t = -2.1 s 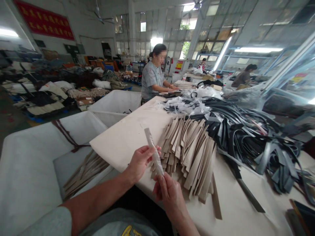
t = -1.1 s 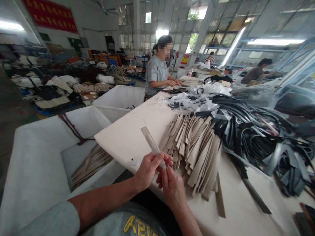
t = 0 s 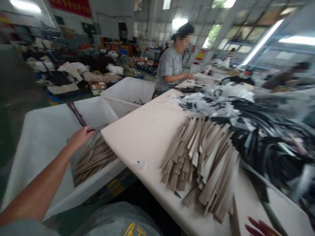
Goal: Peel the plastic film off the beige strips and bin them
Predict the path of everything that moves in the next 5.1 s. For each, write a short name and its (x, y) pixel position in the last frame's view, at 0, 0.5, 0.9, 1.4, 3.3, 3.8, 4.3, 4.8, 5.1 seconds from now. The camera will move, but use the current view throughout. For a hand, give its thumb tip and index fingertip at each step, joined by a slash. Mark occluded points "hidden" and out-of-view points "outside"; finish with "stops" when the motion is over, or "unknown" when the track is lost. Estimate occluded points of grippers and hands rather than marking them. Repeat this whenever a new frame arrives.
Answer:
bunch of beige strips: hidden (223, 178) (232, 181) (269, 195) hidden hidden hidden (254, 203) (196, 182)
clear plastic sleeve: hidden hidden hidden hidden (175, 102) (174, 101) (171, 110) (159, 136) (167, 150)

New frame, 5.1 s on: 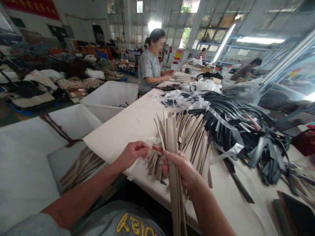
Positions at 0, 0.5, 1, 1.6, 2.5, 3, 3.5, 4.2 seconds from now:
bunch of beige strips: (174, 167) (164, 151) (167, 147) (166, 171) (178, 179) (174, 177) (169, 176) (170, 166)
clear plastic sleeve: (148, 146) (148, 158) (153, 160) (141, 146) (139, 142) (141, 145) (141, 144) (147, 140)
left hand: (150, 148)/(149, 151) (151, 168)/(148, 166) (153, 180)/(152, 182) (148, 153)/(149, 152) (138, 139)/(137, 143) (140, 143)/(142, 144) (142, 145)/(143, 147) (154, 154)/(155, 156)
right hand: (164, 150)/(156, 149) (152, 146)/(157, 154) (155, 145)/(158, 150) (153, 161)/(156, 161) (167, 170)/(168, 183) (165, 179)/(169, 183) (168, 179)/(169, 178) (160, 166)/(159, 177)

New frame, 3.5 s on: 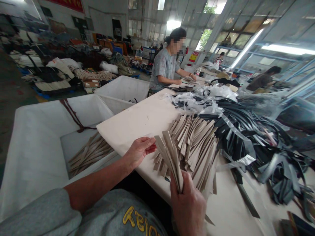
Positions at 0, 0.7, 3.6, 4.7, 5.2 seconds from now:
bunch of beige strips: (177, 174) (179, 165) hidden (260, 191) (258, 186)
left hand: (155, 139)/(154, 142) (165, 150)/(165, 153) (177, 132)/(173, 127) (208, 164)/(209, 165) (184, 114)/(184, 111)
right hand: (176, 177)/(176, 175) (170, 163)/(166, 173) unknown

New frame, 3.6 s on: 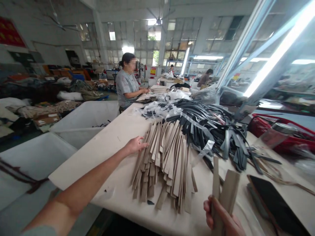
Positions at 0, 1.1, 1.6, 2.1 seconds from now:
bunch of beige strips: hidden (218, 171) (217, 167) (216, 164)
left hand: (147, 144)/(144, 140) (177, 166)/(179, 166) (153, 122)/(153, 119) (138, 134)/(136, 135)

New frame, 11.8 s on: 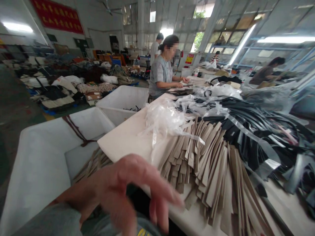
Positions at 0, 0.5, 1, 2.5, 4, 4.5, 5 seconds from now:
bunch of beige strips: (244, 187) (244, 187) (244, 187) (245, 189) (156, 178) (154, 177) (152, 176)
clear plastic sleeve: hidden hidden (155, 151) hidden (128, 151) (104, 134) (128, 146)
left hand: (153, 196)/(165, 191) (154, 167)/(149, 160) (159, 161)/(156, 163) unknown

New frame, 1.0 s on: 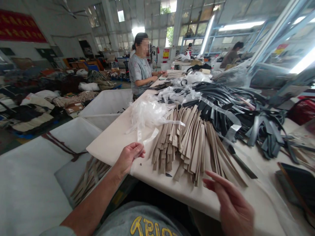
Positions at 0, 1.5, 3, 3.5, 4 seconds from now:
bunch of beige strips: (219, 154) (218, 151) (142, 159) (139, 158) (137, 158)
clear plastic sleeve: (140, 139) hidden (113, 145) (86, 134) (112, 140)
right hand: (212, 182)/(208, 174) (212, 145)/(216, 146) (141, 166)/(147, 171) unknown

